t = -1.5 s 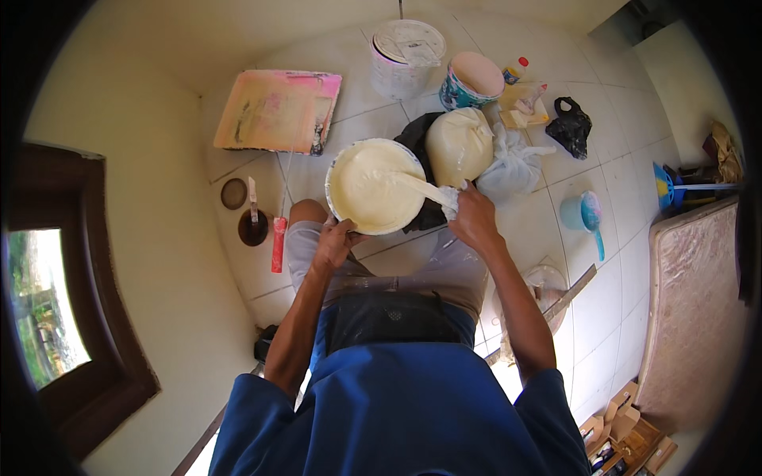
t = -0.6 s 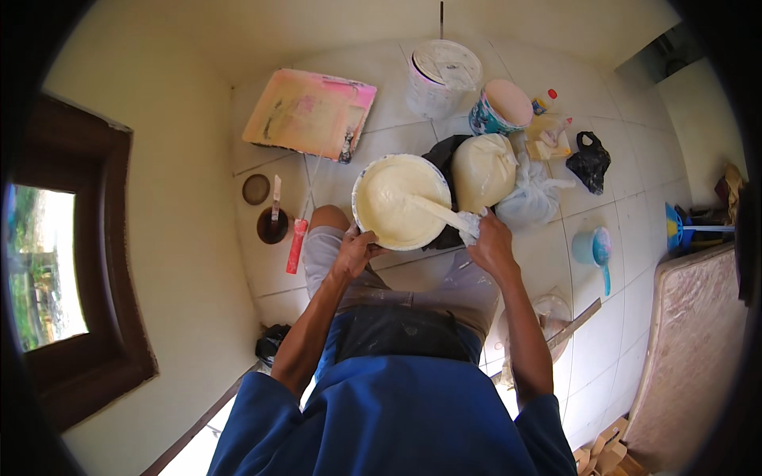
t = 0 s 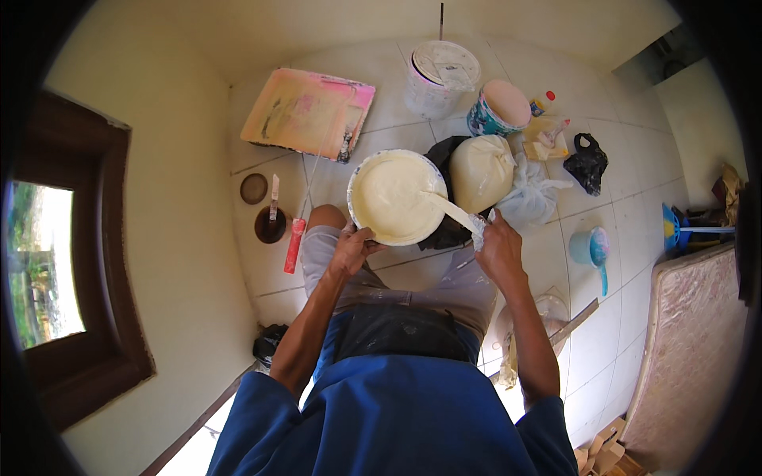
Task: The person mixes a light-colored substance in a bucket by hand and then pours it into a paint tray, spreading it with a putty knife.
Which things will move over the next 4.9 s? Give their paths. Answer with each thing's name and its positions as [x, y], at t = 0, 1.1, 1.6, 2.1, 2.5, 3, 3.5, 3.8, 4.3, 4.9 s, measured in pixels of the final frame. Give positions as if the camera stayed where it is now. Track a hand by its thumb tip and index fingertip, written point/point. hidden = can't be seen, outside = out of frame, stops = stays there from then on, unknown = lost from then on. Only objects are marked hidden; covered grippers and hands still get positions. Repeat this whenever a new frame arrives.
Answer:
small paint bucket with cream-coated rim: [396, 198] [395, 201] [393, 198] [392, 197] [389, 200] [389, 198] [386, 196] [369, 187] [343, 181] [353, 187]
paint-coated stirring stick with wrapped handle: [456, 213] [441, 221] [438, 221] [415, 218] [450, 207] [424, 226] [425, 217] [408, 201] [374, 199] [382, 198]
left hand: [374, 230]/[372, 211] [372, 234]/[370, 212] [370, 232]/[365, 210] [368, 232]/[363, 209] [366, 232]/[361, 210] [367, 231]/[361, 209] [366, 229]/[361, 207] [349, 223]/[347, 204] [327, 219]/[329, 203] [334, 226]/[334, 205]
right hand: [485, 242]/[484, 230] [468, 247]/[466, 230] [468, 245]/[464, 230] [444, 247]/[443, 227] [481, 238]/[479, 220] [456, 249]/[452, 233] [456, 248]/[455, 228] [445, 228]/[443, 212] [403, 218]/[400, 204] [411, 220]/[409, 206]

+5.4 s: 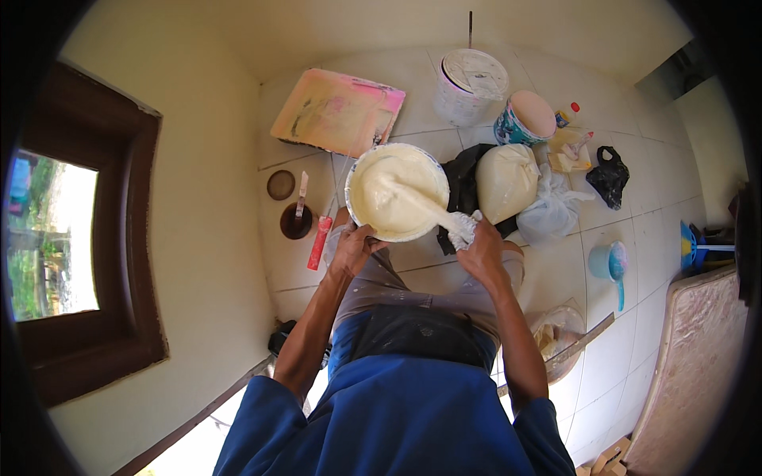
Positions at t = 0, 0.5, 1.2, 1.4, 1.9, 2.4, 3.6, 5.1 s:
paint-coated stirring stick with wrapped handle: [429, 206] [430, 221] [448, 212] [447, 222] [456, 214] [440, 224] [437, 196] [422, 206]
left hand: [374, 229]/[369, 205] [380, 229]/[378, 208] [383, 228]/[380, 206] [383, 224]/[383, 205] [379, 226]/[378, 206] [380, 226]/[377, 207] [393, 213]/[392, 204] [366, 191]/[377, 191]
right hand: [458, 236]/[460, 221] [463, 244]/[467, 229] [478, 244]/[479, 226] [476, 248]/[475, 233] [484, 242]/[483, 229] [476, 249]/[474, 236] [454, 223]/[458, 213] [444, 227]/[442, 215]

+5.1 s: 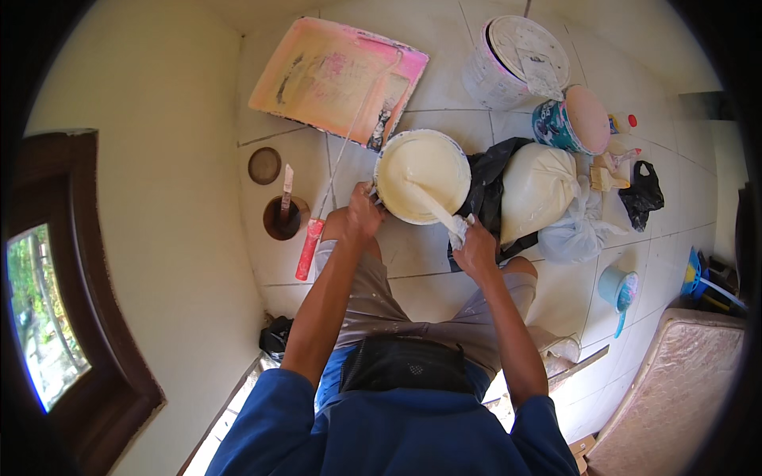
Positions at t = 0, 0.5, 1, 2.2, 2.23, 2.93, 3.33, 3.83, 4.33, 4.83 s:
small paint bucket with cream-coated rim: [421, 177] [424, 179] [424, 182] [425, 191] [424, 191] [425, 192] [426, 193] [429, 194] [426, 200] [424, 208]
paint-coated stirring stick with wrapped handle: [436, 208] [439, 217] [442, 212] [461, 228] [465, 227] [467, 211] [461, 222] [470, 223] [474, 224] [461, 229]
left hand: [369, 181]/[382, 180] [364, 180]/[379, 176] [372, 181]/[383, 179] [388, 194]/[395, 184] [387, 195]/[395, 183] [392, 199]/[399, 186] [394, 206]/[401, 193] [392, 221]/[401, 209] [387, 235]/[395, 217] [386, 246]/[391, 218]
right hand: [458, 239]/[458, 222] [460, 245]/[463, 230] [464, 246]/[468, 234] [478, 253]/[482, 244] [480, 252]/[484, 243] [480, 242]/[485, 229] [477, 247]/[481, 236] [487, 255]/[491, 239] [496, 264]/[499, 248] [488, 268]/[492, 256]

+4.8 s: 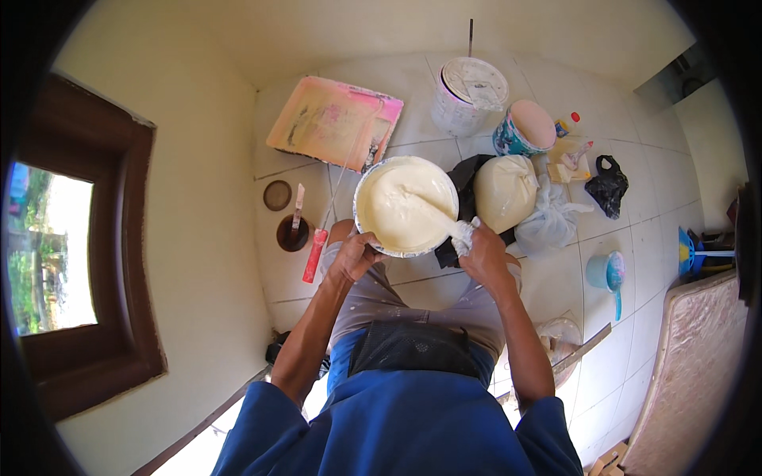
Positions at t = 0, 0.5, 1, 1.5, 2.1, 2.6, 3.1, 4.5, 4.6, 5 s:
small paint bucket with cream-coated rim: [406, 207] [403, 206] [396, 203] [389, 198] [386, 199] [387, 200] [384, 200] [398, 196] stops
paint-coated stirring stick with wrapped handle: [436, 215] [438, 231] [451, 220] [433, 214] [417, 211] [412, 223] [422, 211] [449, 209] [448, 222] [440, 224]
left hand: [378, 239]/[381, 220] [377, 241]/[376, 219] [372, 238]/[373, 218] [365, 232]/[373, 221] [362, 235]/[361, 214] [363, 235]/[367, 218] [361, 235]/[366, 219] [372, 231]/[375, 214] stops
right hand: [464, 244]/[465, 234] [473, 256]/[475, 245] [483, 250]/[483, 241] [471, 245]/[471, 234] [454, 240]/[453, 227] [448, 242]/[446, 231] [455, 244]/[455, 233] [478, 249]/[479, 237] [477, 251]/[478, 238] [477, 254]/[480, 243]

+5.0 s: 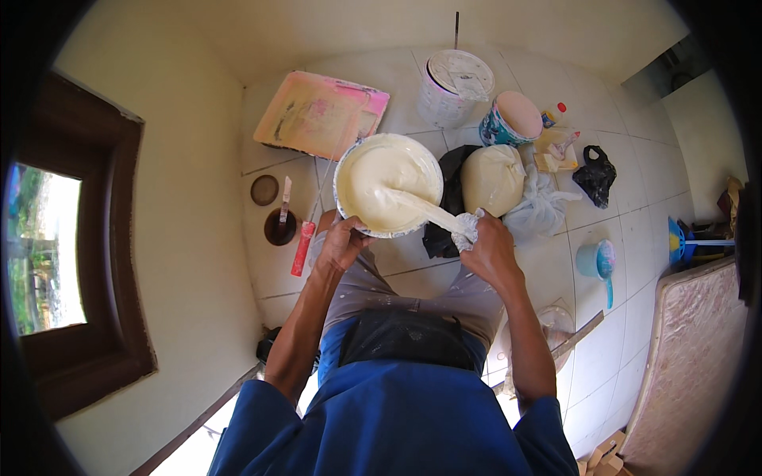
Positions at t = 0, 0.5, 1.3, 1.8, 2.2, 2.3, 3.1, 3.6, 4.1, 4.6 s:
small paint bucket with cream-coated rim: [388, 186] [402, 174] [471, 111] [499, 94] [516, 91] [518, 90] [535, 92] [542, 102] [513, 130] [435, 138]
paint-coated stirring stick with wrapped handle: [430, 211] [455, 195] [525, 133] [542, 120] [552, 119] [553, 118] [571, 119] [580, 120] [544, 148] [468, 145]
left hand: [364, 220]/[367, 204] [377, 209]/[380, 194] [449, 131]/[447, 122] [481, 107]/[482, 105] [500, 99]/[497, 97] [504, 98]/[500, 96] [524, 102]/[521, 101] [522, 121]/[520, 113] [490, 156]/[488, 145] [416, 171]/[421, 164]
right hand: [468, 240]/[470, 229] [486, 231]/[489, 216] [537, 171]/[542, 151] [551, 149]/[555, 136] [561, 145]/[565, 138] [565, 145]/[568, 139] [582, 143]/[585, 137] [595, 149]/[596, 135] [565, 185]/[563, 166] [498, 178]/[493, 162]

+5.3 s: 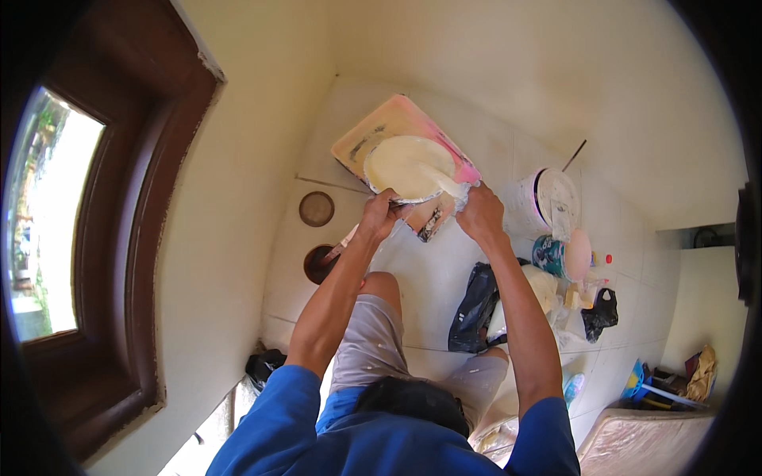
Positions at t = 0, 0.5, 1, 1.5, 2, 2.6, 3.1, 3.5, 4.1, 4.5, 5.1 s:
small paint bucket with cream-coated rim: [411, 169] [399, 148] [392, 128] [393, 97] [394, 93] [385, 119] [367, 119] [370, 121] [358, 118] stops
paint-coated stirring stick with wrapped handle: [444, 182] [434, 144] [408, 111] [375, 93] [376, 91] [408, 122] [417, 140] [404, 139] [406, 165] [442, 220] [554, 267]
left hand: [396, 190]/[400, 185] [391, 164]/[394, 159] [385, 152]/[394, 147] [393, 135]/[401, 125] [396, 127]/[402, 123] [373, 149]/[375, 143] [342, 142]/[345, 140] [337, 141]/[341, 138] [327, 141]/[330, 133] [322, 141]/[327, 139] [321, 144]/[326, 144]
right hand: [462, 207]/[467, 195] [455, 163]/[458, 157] [439, 130]/[441, 125] [408, 108]/[412, 100] [412, 112]/[416, 105] [436, 173]/[444, 152] [437, 183]/[438, 160] [419, 185]/[426, 160] [415, 211]/[426, 193] [441, 263]/[449, 255] [542, 293]/[549, 295]

